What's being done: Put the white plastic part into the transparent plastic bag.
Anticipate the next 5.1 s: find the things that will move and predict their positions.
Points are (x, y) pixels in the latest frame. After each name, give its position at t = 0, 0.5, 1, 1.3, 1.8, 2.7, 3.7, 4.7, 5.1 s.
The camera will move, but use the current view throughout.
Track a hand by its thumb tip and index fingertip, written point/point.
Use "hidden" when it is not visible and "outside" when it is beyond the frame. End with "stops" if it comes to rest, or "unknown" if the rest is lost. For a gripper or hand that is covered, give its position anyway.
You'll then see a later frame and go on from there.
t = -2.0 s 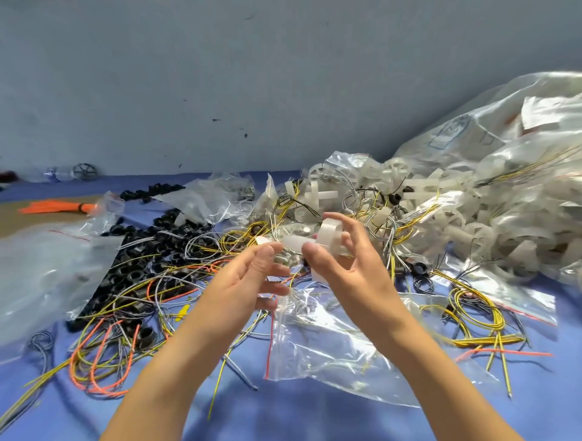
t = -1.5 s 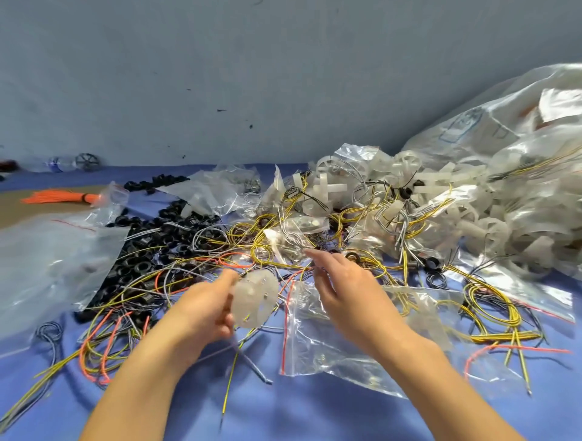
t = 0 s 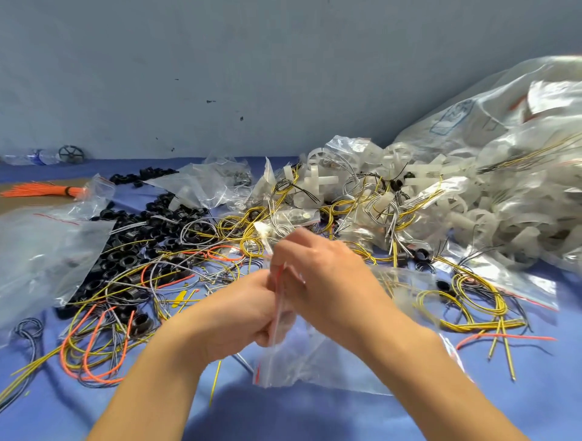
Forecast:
clear zip bag with red seal: (341, 341) (338, 321) (326, 327) (324, 319) (362, 325) (342, 331) (343, 323) stops
black plastic ring: hidden hidden hidden hidden hidden hidden (270, 289) (311, 316) (329, 327)
right hand: (278, 274)/(267, 270) (267, 284)/(250, 290) (307, 252)/(290, 245) (331, 263)/(322, 262) (344, 267)/(345, 277) (311, 271)/(298, 252) (287, 285)/(280, 286) (276, 281)/(260, 269) (305, 245)/(288, 239)

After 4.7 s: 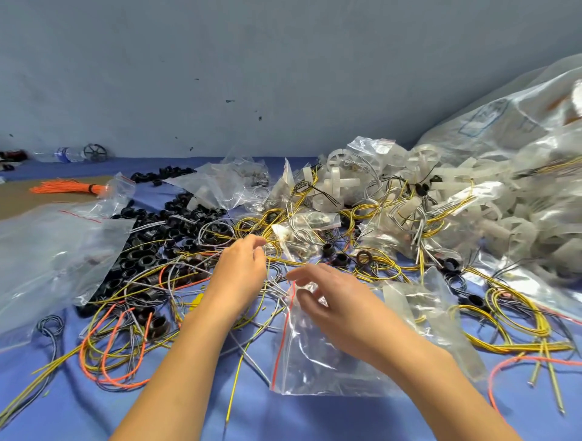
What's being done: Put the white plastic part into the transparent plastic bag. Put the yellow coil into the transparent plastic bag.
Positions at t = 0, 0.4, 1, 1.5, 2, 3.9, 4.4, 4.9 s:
clear zip bag with red seal: (368, 338) (376, 341) (376, 341) (376, 341) (376, 341) (378, 343) (383, 346) (376, 349)
black plastic ring: (353, 327) (382, 341) stops
yellow wire coil: (249, 226) (251, 227) (314, 204) (333, 195) (340, 141) (366, 375) (393, 372) (421, 369)
left hand: (258, 246)/(264, 239) (262, 249)/(268, 239) (305, 192)/(324, 190) (308, 193)/(318, 198) (293, 157)/(311, 169) (305, 301)/(322, 324) unknown
right hand: (297, 289)/(280, 275) (329, 253)/(311, 245) (339, 219)/(341, 176) (362, 215)/(344, 216) (374, 186)/(356, 186) (299, 285)/(283, 287) (291, 289)/(271, 289) (431, 236)/(416, 222)

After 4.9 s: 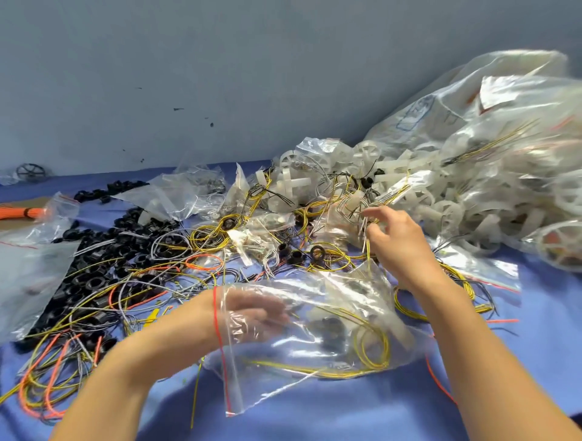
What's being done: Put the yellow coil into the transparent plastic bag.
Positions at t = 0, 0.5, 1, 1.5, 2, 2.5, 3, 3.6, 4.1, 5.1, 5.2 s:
clear zip bag with red seal: (318, 336) (309, 339) stops
gray wire coil: (356, 216) (352, 213) (356, 186) (276, 202) (297, 243) (309, 241) (294, 222) (292, 187) (291, 227) (306, 328) (316, 332)
left hand: (253, 318)/(270, 307) (201, 260)/(217, 248) (233, 238)/(249, 227) (266, 226)/(284, 221) (274, 237)/(293, 233) (273, 241)/(279, 248) (214, 222)/(221, 224) (267, 221)/(283, 224) (248, 258)/(261, 247) (267, 334)/(272, 332) (283, 335)/(287, 335)
right hand: (371, 225)/(358, 214) (354, 226)/(350, 222) (342, 198)/(353, 185) (267, 248)/(281, 234) (305, 228)/(300, 216) (321, 229)/(327, 229) (353, 216)/(358, 216) (282, 226)/(273, 225) (257, 253)/(252, 242) (243, 278)/(231, 266) (247, 277)/(233, 269)

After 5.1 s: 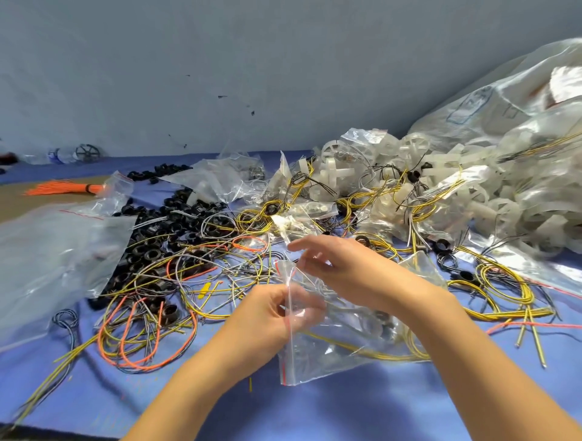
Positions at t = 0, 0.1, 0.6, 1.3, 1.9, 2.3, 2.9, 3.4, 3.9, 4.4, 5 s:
gray wire coil: (350, 314) (361, 318) (377, 333) (375, 355) stops
black wire coil: hidden hidden hidden hidden hidden (252, 210) (282, 234) (284, 247) (288, 244) (297, 222) (292, 223)
second yellow wire coil: (253, 220) (253, 220) (253, 220) (253, 220) (256, 217) (258, 210) (286, 233) (282, 248) (270, 263) (246, 267) (249, 270)
left hand: (320, 314)/(326, 312) (337, 316)/(341, 316) (350, 319)/(359, 327) (258, 241)/(270, 236) (254, 228)/(258, 227) (233, 207)/(248, 200) (268, 247)/(274, 236) (262, 237)/(257, 214) (263, 242)/(278, 223) (232, 228)/(246, 208) (269, 219)/(283, 211)
right hand: (297, 259)/(284, 247) (301, 258)/(286, 250) (306, 268)/(292, 263) (354, 230)/(340, 228) (379, 225)/(364, 222) (374, 226)/(361, 221) (289, 219)/(294, 204) (279, 234)/(280, 246) (275, 248)/(273, 223) (298, 211)/(295, 198) (310, 215)/(302, 211)

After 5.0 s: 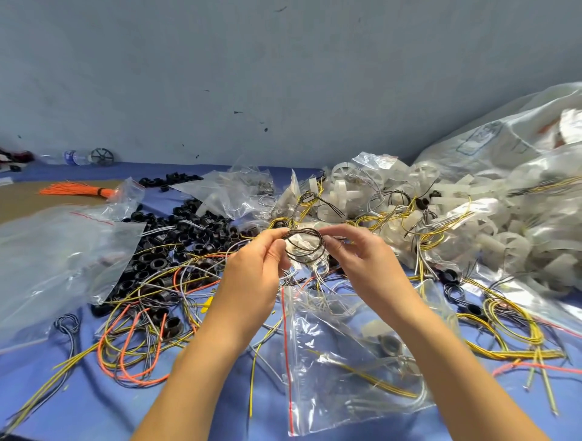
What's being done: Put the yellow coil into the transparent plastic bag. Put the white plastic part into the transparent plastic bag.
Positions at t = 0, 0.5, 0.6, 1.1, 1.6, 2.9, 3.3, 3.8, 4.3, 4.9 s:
black wire coil: (304, 246) (301, 237) (301, 234) (299, 195) (307, 196) (406, 368) (390, 364) stops
small clear packet of metal parts: (305, 250) (305, 250) (305, 250) (305, 250) (305, 250) (305, 250) (305, 250) (305, 250) (304, 244) (318, 239)
left hand: (281, 239)/(294, 232) (256, 228)/(256, 230) (244, 225)/(245, 230) (292, 212)/(305, 217) (305, 218)/(313, 213) (378, 371)/(380, 370) (350, 322)/(353, 337) (281, 252)/(293, 255) (317, 252)/(320, 244) (320, 253)/(315, 237)
right hand: (321, 238)/(314, 233) (346, 230)/(343, 230) (352, 227)/(349, 226) (294, 226)/(285, 219) (304, 220)/(306, 212) (383, 230)/(373, 225) (397, 247)/(388, 247) (383, 251)/(372, 251) (389, 252)/(379, 252) (397, 254)/(387, 255)

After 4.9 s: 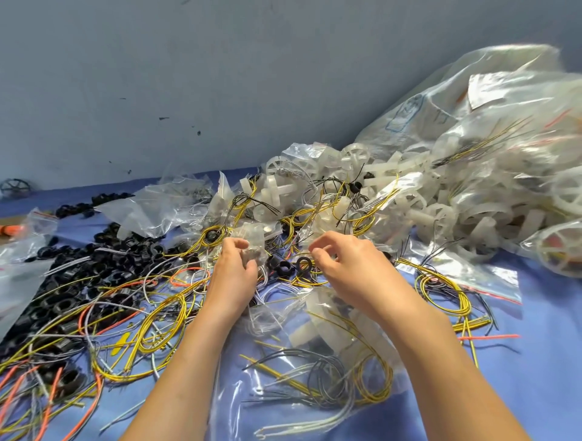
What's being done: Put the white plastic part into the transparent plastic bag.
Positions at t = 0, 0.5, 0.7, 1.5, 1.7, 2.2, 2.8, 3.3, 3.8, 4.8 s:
clear zip bag with red seal: (305, 368) (305, 368) (305, 368) (305, 368) (305, 368) (305, 368) (305, 368) (305, 368) (305, 368) (328, 360)
small clear packet of metal parts: (247, 244) (239, 208) (255, 205) (258, 255) (278, 257) (289, 265) (211, 239) (223, 268) (212, 288) (211, 399)
left hand: (251, 258)/(244, 242) (225, 213)/(223, 192) (224, 198)/(232, 169) (245, 259)/(263, 217) (268, 259)/(276, 234) (294, 264)/(313, 274) (243, 263)/(241, 239) (215, 273)/(213, 268) (204, 309)/(211, 285) (194, 395)/(207, 405)
right hand: (317, 248)/(310, 250) (307, 228)/(307, 210) (296, 196)/(312, 188) (241, 245)/(232, 233) (251, 236)/(250, 222) (266, 240)/(239, 226) (234, 246)/(241, 232) (253, 256)/(246, 230) (249, 277)/(230, 276) (228, 328)/(212, 349)

